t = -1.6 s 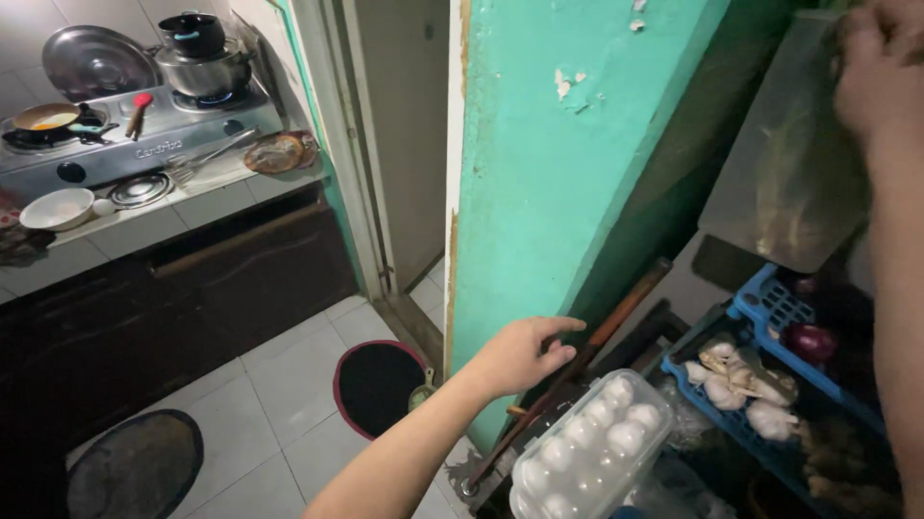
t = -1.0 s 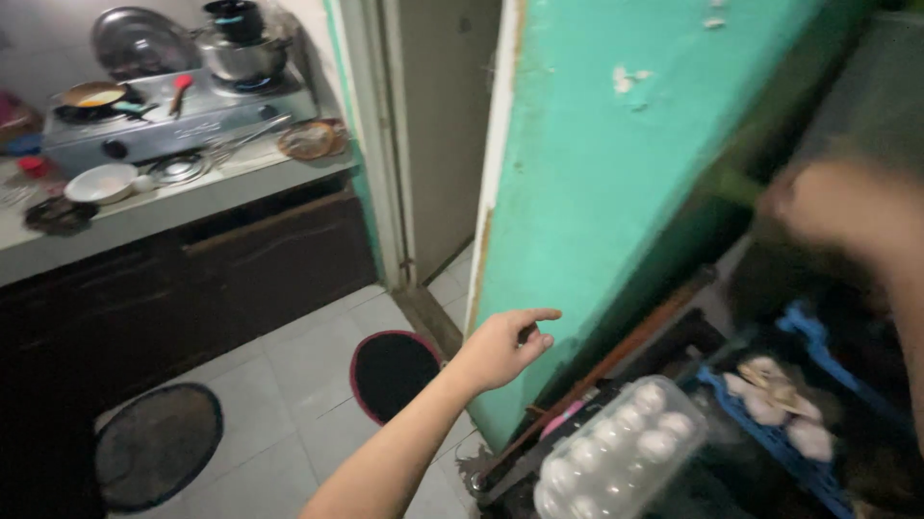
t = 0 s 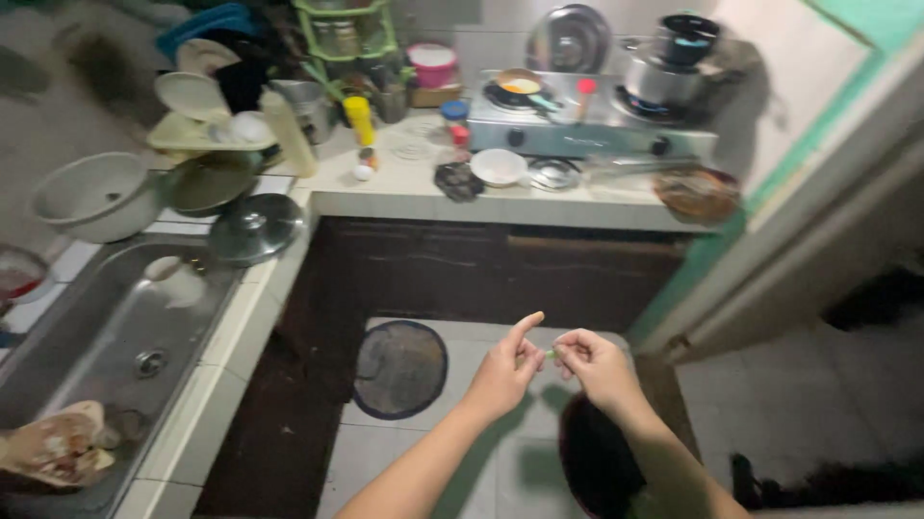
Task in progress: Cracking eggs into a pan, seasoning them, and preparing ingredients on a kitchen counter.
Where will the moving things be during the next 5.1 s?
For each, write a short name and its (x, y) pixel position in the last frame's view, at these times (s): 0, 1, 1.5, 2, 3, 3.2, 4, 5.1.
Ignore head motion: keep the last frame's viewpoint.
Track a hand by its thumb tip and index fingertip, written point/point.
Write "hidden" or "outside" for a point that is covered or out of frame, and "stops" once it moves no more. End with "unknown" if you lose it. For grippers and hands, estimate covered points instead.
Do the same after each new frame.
green onion stalk: (550, 355) (351, 218) (331, 199) (405, 169) (193, 401) outside hidden hidden
left hand: (543, 358)/(540, 317) (345, 224)/(328, 197) (326, 200)/(317, 171) (398, 171)/(394, 145) (177, 384)/(129, 367) outside unknown
right hand: (562, 350)/(557, 350) (363, 221)/(355, 212) (336, 197)/(336, 192) (413, 172)/(412, 164) (250, 328)/(228, 320) (185, 431)/(155, 428) outside unknown

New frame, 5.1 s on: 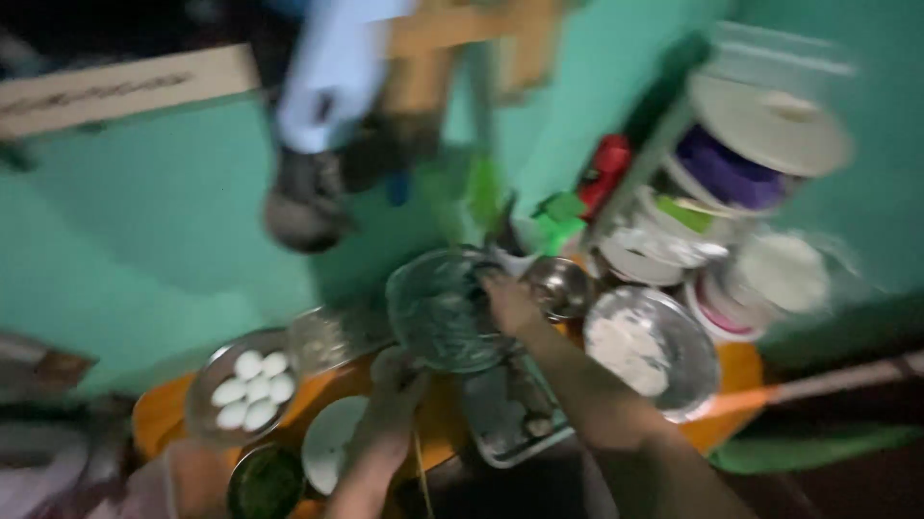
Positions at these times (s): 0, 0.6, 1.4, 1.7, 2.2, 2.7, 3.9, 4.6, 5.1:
green onion stalk: (416, 432) (407, 406) outside hidden hidden hidden hidden hidden hidden
black-handled kitchen scissors: (498, 259) (537, 292) hidden hidden hidden hidden hidden hidden hidden
left hand: (426, 373)/(422, 360) (412, 389)/(416, 364) outside unknown
right hand: (496, 303)/(486, 284) (553, 300)/(558, 261) unknown

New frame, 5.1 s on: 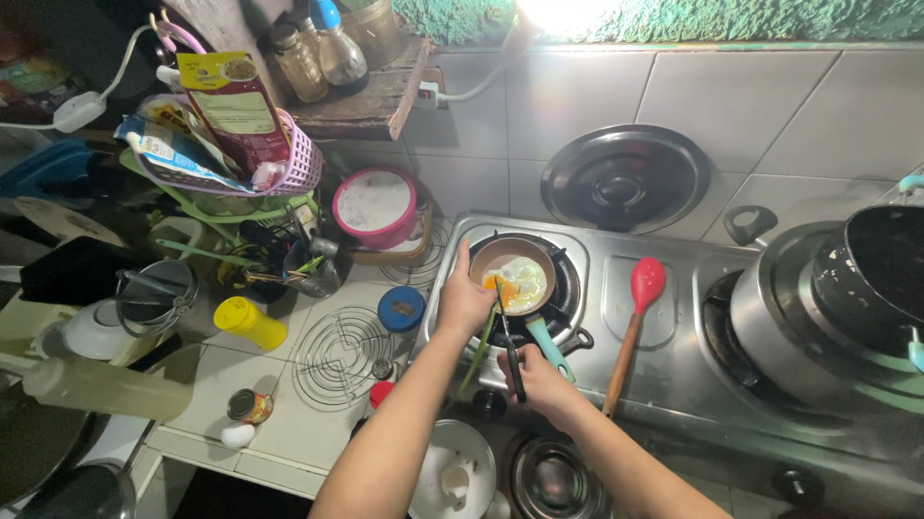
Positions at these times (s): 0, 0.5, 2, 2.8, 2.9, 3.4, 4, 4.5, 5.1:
green onion stalk: (484, 337) (493, 319) (326, 514) (348, 490) stops
black-handled kitchen scissors: (508, 343) (520, 341) (627, 428) stops
small steel lid: (554, 480) (554, 480) (570, 499) (544, 438) (546, 405) (535, 240) (605, 253) stops
white egg: (498, 507) (498, 507) (498, 507) (489, 491) (487, 488) (481, 477) (431, 470) (376, 510) (376, 510)
left hand: (492, 293)/(462, 238) (498, 305)/(469, 249) (461, 506)/(486, 448) (477, 518)/(522, 502) (484, 515)/(529, 498) (497, 491)/(488, 448) (462, 479)/(458, 402) (425, 484)/(412, 424) (339, 409)/(357, 398)
right hand: (497, 359)/(507, 365) (517, 338)/(520, 359) outside (572, 438)/(553, 406) (581, 378)/(570, 349) (579, 230)/(593, 210) (545, 369)/(554, 341) (543, 496)/(553, 473) (509, 493)/(516, 478)

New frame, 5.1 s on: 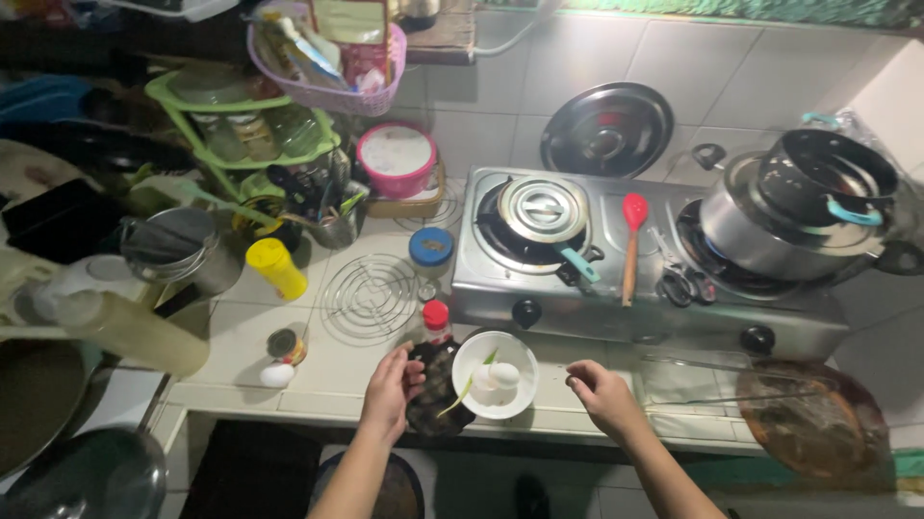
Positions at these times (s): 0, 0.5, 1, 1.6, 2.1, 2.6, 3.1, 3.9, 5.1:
white egg: (276, 375) (276, 375) (276, 375) (276, 375) (314, 329) (398, 341) (441, 336) (441, 336) hidden
left hand: (401, 354)/(410, 346) (411, 360)/(417, 350) (421, 335)/(427, 325) (351, 336)/(329, 330) (343, 336)/(282, 315) (415, 355)/(378, 310) (382, 356)/(345, 321) outside unknown
right hand: (571, 381)/(570, 371) (528, 339)/(522, 298) (584, 322)/(582, 306) (590, 300)/(586, 285) (560, 314)/(558, 301) (548, 331)/(548, 317) (545, 351)/(558, 322) (492, 487)/(457, 463) unknown

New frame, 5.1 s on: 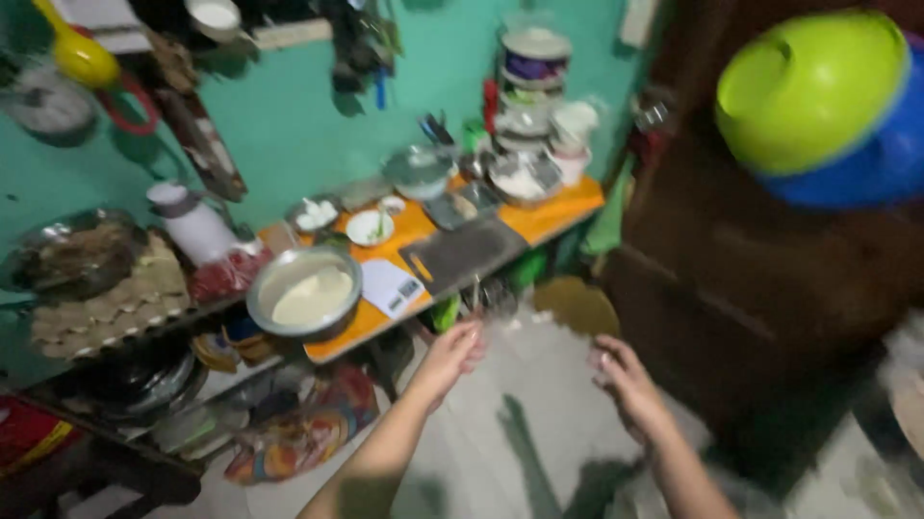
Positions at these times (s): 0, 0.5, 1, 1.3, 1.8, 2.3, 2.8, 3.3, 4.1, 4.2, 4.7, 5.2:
left hand: (473, 332)/(482, 328) (378, 272)/(386, 267) (300, 240)/(313, 241) (275, 230)/(288, 234) (230, 184)/(242, 185) (219, 163)/(230, 164) (227, 200)/(238, 201) (258, 201)/(273, 206) (419, 232)/(429, 235) (428, 230)/(439, 232) (484, 248)/(496, 255) (561, 305)/(578, 307)
right hand: (609, 353)/(599, 340) (484, 264)/(490, 260) (410, 247)/(423, 252) (372, 226)/(372, 232) (327, 180)/(330, 183) (289, 190)/(292, 195) (269, 194)/(272, 198) (343, 225)/(343, 229) (505, 285)/(506, 290) (516, 292)/(517, 296) (560, 325)/(564, 323) (646, 476)/(660, 473)

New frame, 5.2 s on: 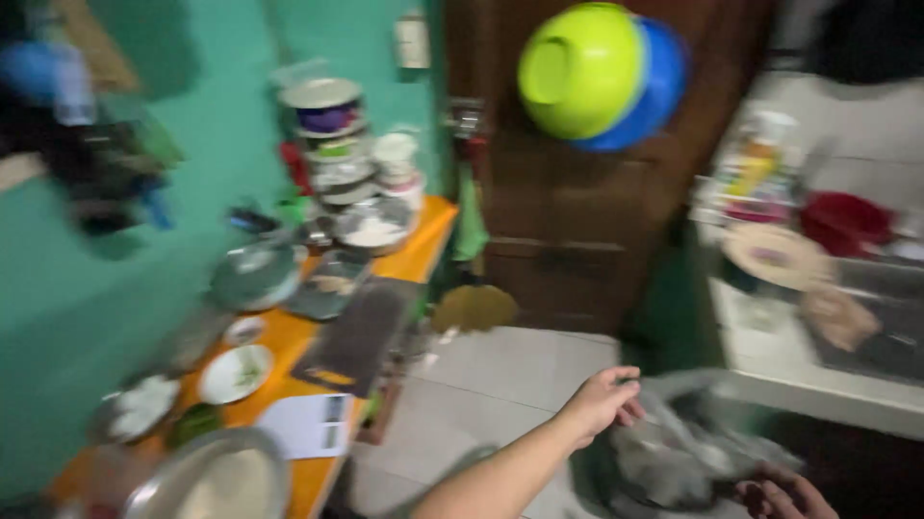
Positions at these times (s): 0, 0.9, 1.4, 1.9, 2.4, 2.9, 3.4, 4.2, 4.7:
left hand: (636, 387)/(636, 372) outside outside outside outside outside outside outside outside
right hand: (771, 482)/(770, 466) outside outside outside outside unknown

